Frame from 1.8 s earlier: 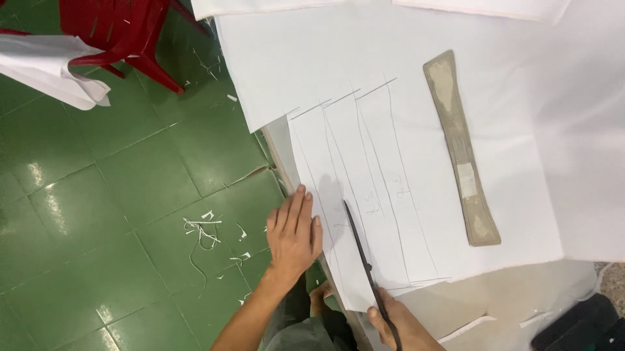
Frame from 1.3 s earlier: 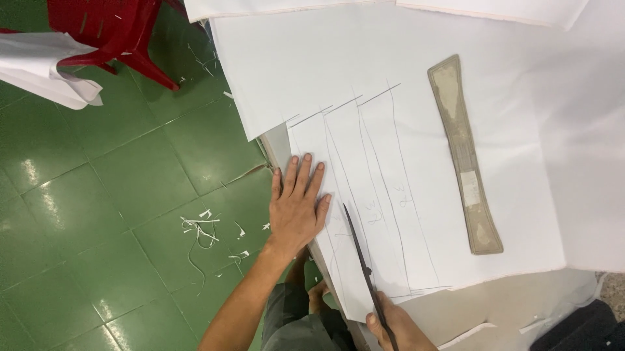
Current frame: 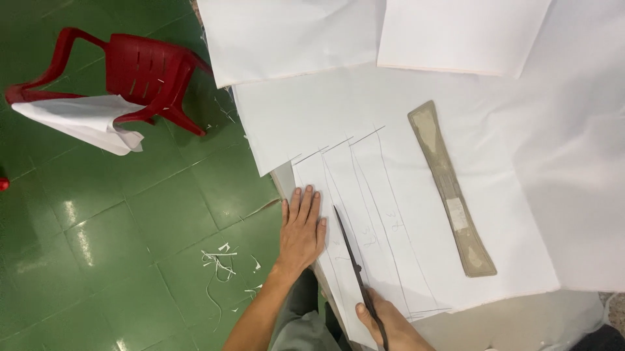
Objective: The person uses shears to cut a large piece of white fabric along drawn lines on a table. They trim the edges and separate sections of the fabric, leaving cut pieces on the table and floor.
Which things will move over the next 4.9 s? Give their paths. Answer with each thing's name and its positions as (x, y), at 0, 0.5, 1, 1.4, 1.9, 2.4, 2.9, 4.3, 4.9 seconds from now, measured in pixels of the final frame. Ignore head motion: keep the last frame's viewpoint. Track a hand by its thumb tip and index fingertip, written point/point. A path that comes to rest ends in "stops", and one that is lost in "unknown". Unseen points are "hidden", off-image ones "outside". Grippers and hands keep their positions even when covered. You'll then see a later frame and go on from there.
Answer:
large black shears: (357, 270) (359, 271) (358, 268) (356, 266) (347, 243) (344, 237) (344, 236) (339, 219) (443, 246)
long white fabric strip: (334, 257) (334, 257) (334, 257) (334, 257) (334, 257) (334, 257) (334, 257) (334, 257) (327, 245)
left hand: (324, 219)/(318, 193) (319, 191)/(313, 165) (320, 191)/(313, 164) (320, 190)/(312, 163) (316, 189)/(312, 164) (316, 187)/(313, 163) (315, 188)/(313, 163) (315, 189)/(310, 163) (334, 270)/(354, 238)
right hand: (352, 301)/(351, 288) (354, 300)/(361, 293) (351, 295)/(362, 293) (347, 292)/(352, 301) (341, 268)/(348, 267) (336, 256)/(347, 258) (334, 259)/(335, 267) (329, 243)/(334, 254) (407, 273)/(438, 283)

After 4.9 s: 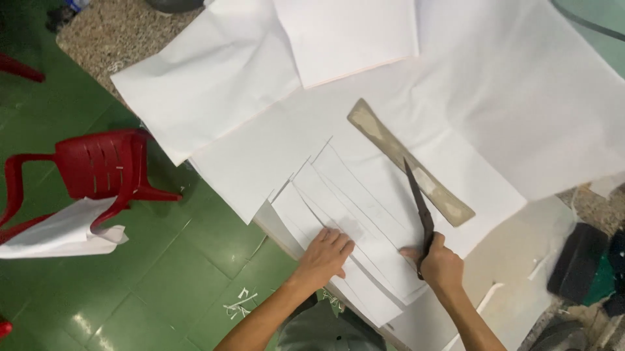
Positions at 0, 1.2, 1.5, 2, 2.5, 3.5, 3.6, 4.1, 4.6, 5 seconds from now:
large black shears: (424, 214) outside (397, 350) outside (346, 335) (347, 333) (346, 332) (346, 335) (364, 322) (365, 325)
long white fabric strip: (330, 255) (489, 288) stops
left hand: (343, 276)/(347, 241) (471, 281)/(477, 266) (385, 272)/(405, 252) (408, 291)/(428, 289) (409, 290)/(430, 289) (409, 289)/(430, 288) (408, 289)/(430, 289) (408, 288)/(430, 289) (407, 289)/(429, 280) (407, 289)/(428, 279)
right hand: (405, 251)/(434, 248) outside outside outside (326, 350)/(317, 341) (327, 345)/(317, 341) (327, 344)/(315, 343) (326, 346)/(316, 348) (344, 335)/(333, 334) (346, 339)/(334, 339)

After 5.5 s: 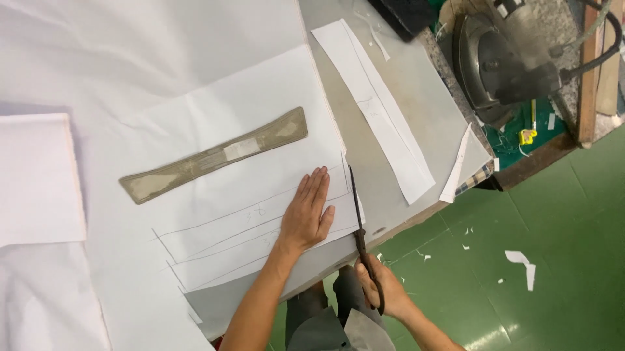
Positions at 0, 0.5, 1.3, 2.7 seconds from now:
large black shears: (359, 235) (350, 254) (210, 332) (211, 318)
left hand: (332, 206)/(328, 175) (278, 252)/(272, 231) (154, 276)/(150, 266) (153, 275)/(147, 267)
right hand: (355, 265)/(358, 276) (343, 295)/(348, 288) outside outside

